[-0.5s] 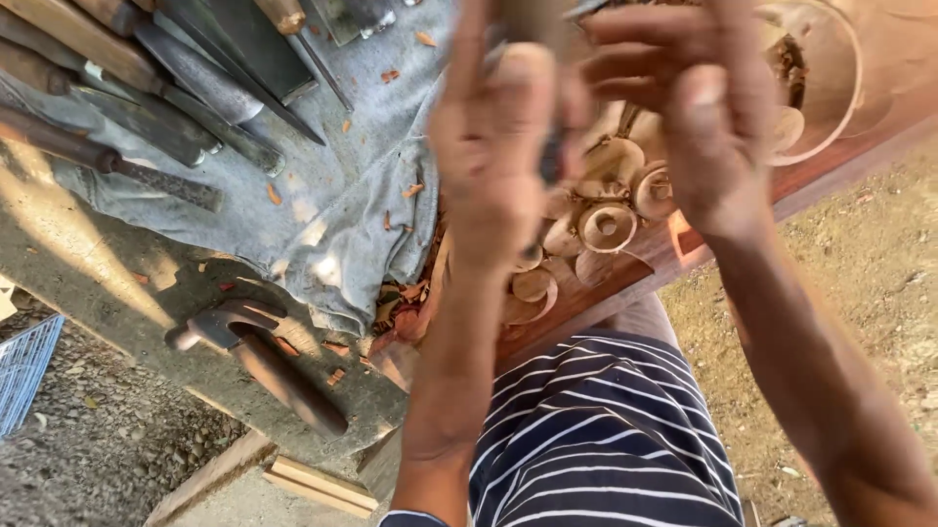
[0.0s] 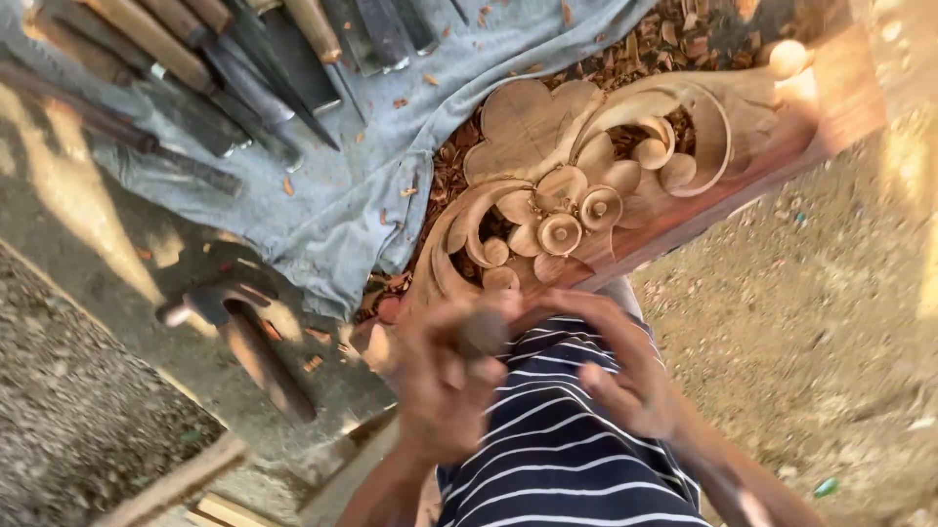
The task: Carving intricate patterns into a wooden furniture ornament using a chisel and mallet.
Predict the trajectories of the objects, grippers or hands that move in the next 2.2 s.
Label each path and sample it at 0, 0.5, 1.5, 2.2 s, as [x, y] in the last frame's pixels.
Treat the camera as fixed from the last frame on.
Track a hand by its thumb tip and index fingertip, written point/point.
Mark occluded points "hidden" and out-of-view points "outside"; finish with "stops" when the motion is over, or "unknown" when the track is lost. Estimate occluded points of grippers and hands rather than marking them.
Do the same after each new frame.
wooden-handled carving chisel: [485, 334] [549, 409] [541, 382] [524, 379]
left hand: [500, 362]/[465, 305] [551, 490]/[534, 441] [564, 420]/[572, 407] [531, 419]/[520, 413]
right hand: [575, 382]/[555, 345] [524, 469]/[548, 417] [524, 416]/[536, 399] [522, 391]/[534, 382]

